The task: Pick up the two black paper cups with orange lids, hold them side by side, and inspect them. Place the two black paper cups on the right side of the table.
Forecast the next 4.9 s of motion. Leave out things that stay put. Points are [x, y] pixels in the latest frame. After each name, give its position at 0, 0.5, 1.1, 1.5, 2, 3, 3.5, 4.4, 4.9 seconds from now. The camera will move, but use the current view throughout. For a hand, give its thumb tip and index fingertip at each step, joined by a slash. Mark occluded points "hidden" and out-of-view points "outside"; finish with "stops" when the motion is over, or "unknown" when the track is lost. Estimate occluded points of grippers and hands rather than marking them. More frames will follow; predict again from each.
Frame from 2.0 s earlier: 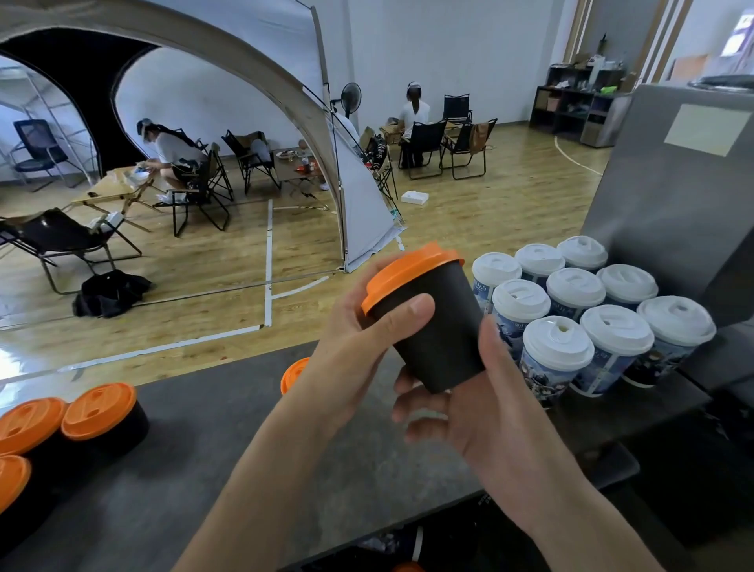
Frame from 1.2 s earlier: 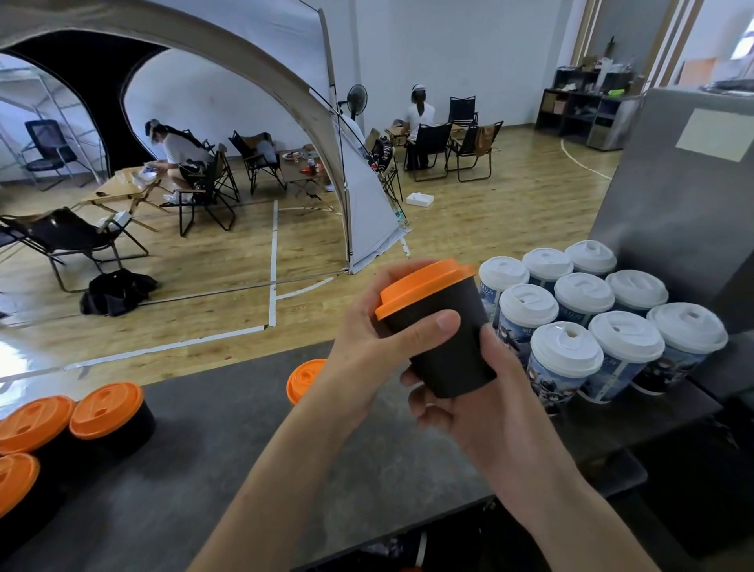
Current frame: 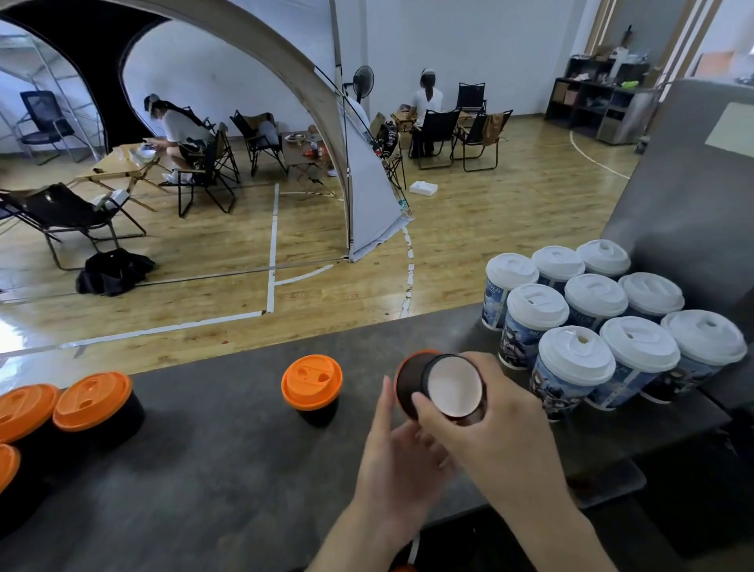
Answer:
black paper cup with orange lid: [438, 387] [433, 359] [472, 314] [469, 319] [463, 322] stops
black paper cup with orange lid: [313, 390] [313, 390] [313, 390] [313, 390] [313, 390] [376, 409] [383, 419] [387, 418] [379, 416]
left hand: [414, 374]/[457, 399] [437, 357]/[429, 360] [485, 339]/[451, 299] [480, 352]/[440, 305] [418, 446]/[417, 429] [399, 437]/[369, 385] [399, 453]/[379, 397] [423, 450]/[373, 384] [403, 450]/[377, 393]
right hand: [416, 401]/[450, 366] [446, 426]/[482, 373] [484, 436]/[481, 418] [485, 437]/[482, 419] [485, 437]/[481, 421] [405, 395]/[388, 396] [406, 376]/[394, 401] [412, 384]/[406, 397] [403, 383]/[397, 394]

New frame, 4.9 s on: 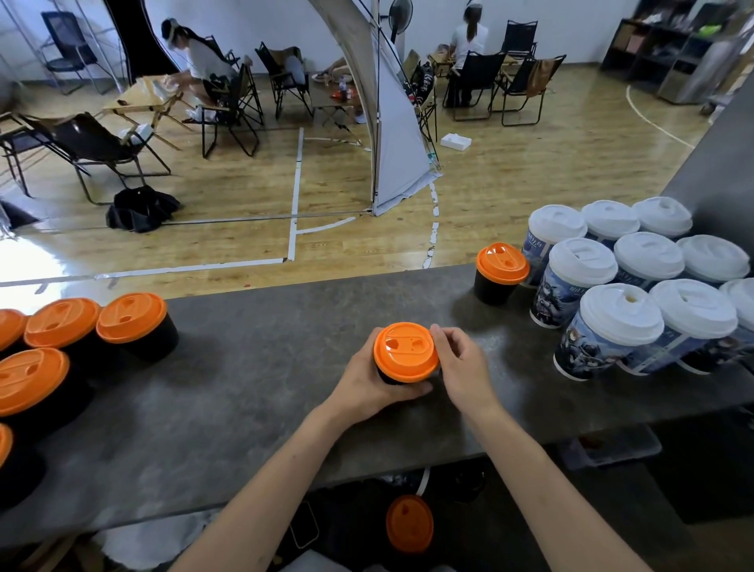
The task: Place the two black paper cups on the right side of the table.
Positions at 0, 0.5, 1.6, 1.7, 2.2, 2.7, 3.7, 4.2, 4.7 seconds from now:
right hand: [432, 327]/[424, 337] [425, 323]/[422, 334] [426, 324]/[419, 337] [425, 323]/[419, 332] [436, 321]/[428, 333] [443, 321]/[424, 343] [444, 333]/[439, 352] [437, 332]/[434, 348] [433, 326]/[433, 337]

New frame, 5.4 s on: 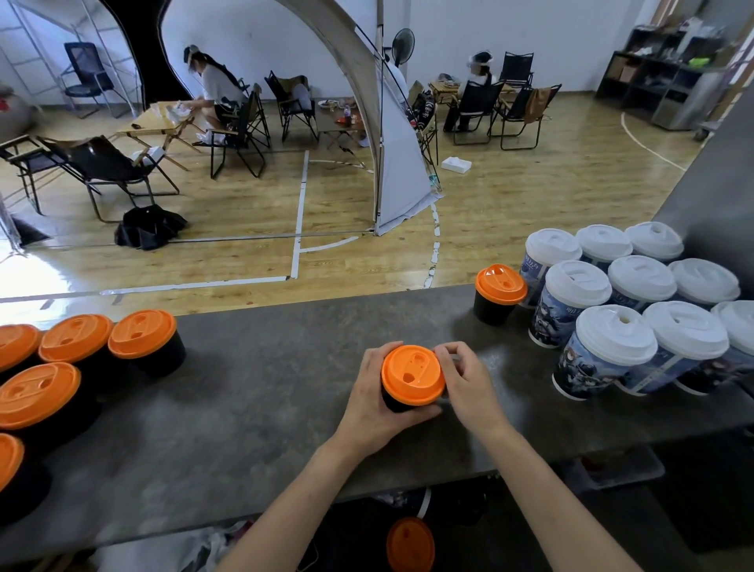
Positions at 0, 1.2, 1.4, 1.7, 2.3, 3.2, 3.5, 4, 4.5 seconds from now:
black paper cup with orange lid: [411, 380] [399, 340] [400, 324] [424, 245] [529, 33] outside outside outside outside
left hand: [435, 412]/[403, 346] [407, 335]/[396, 329] [409, 314]/[407, 311] [433, 239]/[436, 245] [517, 20]/[526, 44] outside outside outside outside
right hand: [435, 348]/[431, 356] [408, 366]/[423, 348] [422, 346]/[411, 348] [464, 274]/[402, 298] [574, 77]/[458, 153] outside outside outside outside

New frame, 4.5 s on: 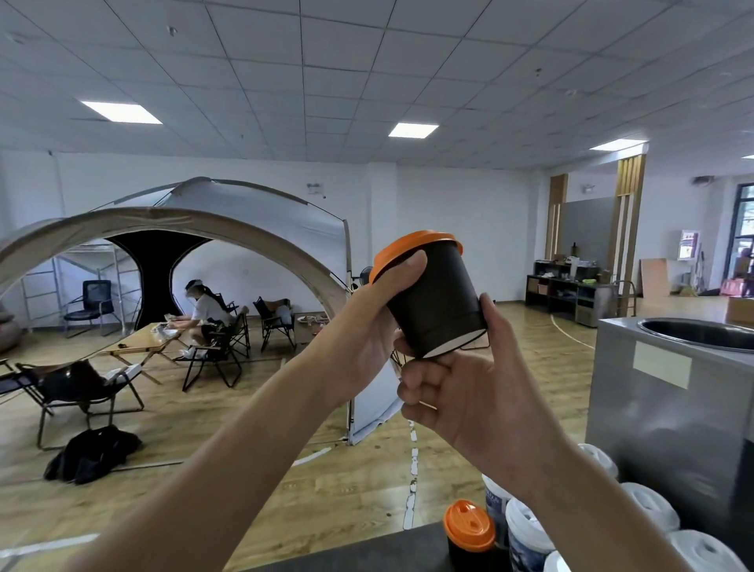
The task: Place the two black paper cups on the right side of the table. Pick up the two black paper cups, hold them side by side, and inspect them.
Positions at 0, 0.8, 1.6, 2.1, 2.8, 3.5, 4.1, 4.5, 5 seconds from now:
black paper cup with orange lid: [429, 294] [413, 495] outside outside stops
left hand: [418, 271]/[437, 275] [386, 479]/[428, 471] outside/[457, 557] outside/[466, 557] outside outside outside outside outside
right hand: [474, 299]/[383, 352] [390, 492]/[424, 464] outside outside outside outside outside outside outside

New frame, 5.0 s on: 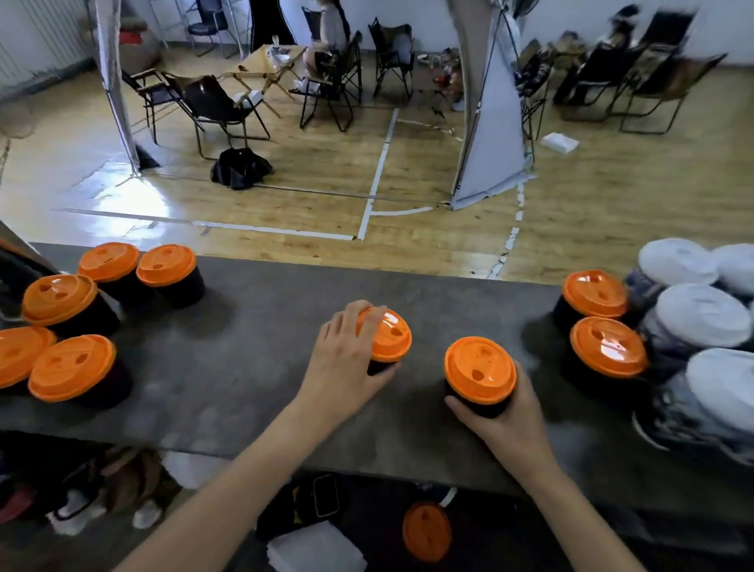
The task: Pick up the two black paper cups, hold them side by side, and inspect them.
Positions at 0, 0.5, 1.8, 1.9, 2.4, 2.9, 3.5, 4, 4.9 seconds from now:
left hand: [392, 367]/[377, 311] [403, 368]/[363, 304] [501, 407]/[479, 350] [501, 412]/[481, 350] [508, 410]/[485, 356] [496, 415]/[479, 357] [494, 405]/[472, 348] [501, 409]/[472, 349] [493, 409]/[479, 350]
right hand: [445, 406]/[480, 361] [451, 418]/[496, 349] [516, 348]/[500, 362] [513, 346]/[506, 366] [525, 346]/[514, 374] [513, 340]/[506, 360] [517, 348]/[512, 354] [519, 351]/[511, 357] [510, 341]/[504, 352]

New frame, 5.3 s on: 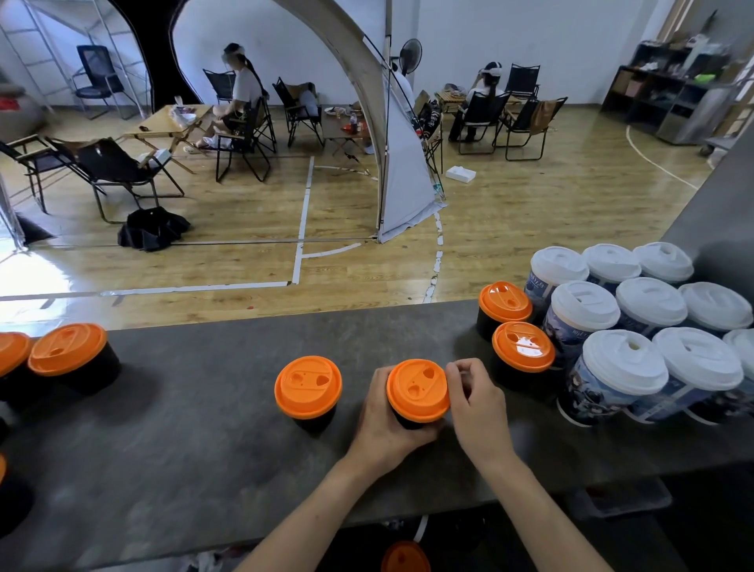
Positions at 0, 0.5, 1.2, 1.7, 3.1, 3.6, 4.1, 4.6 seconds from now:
black paper cup with orange lid: [418, 394] [420, 396] [417, 392] [421, 396] [414, 392] [436, 344] [436, 344] [421, 348]
black paper cup with orange lid: [310, 394] [310, 394] [310, 394] [310, 394] [310, 394] [310, 394] [310, 394] [361, 404]
left hand: [440, 425]/[409, 372] [450, 429]/[411, 367] [447, 423]/[409, 367] [444, 423]/[412, 371] [433, 424]/[406, 370] [419, 418]/[393, 373] [324, 440]/[257, 406] [386, 431]/[354, 383]
right hand: [449, 366]/[447, 374] [447, 364]/[447, 368] [446, 363]/[447, 367] [439, 359]/[443, 366] [435, 351]/[437, 364] [415, 344]/[446, 313] [422, 339]/[451, 306] [413, 339]/[427, 307]

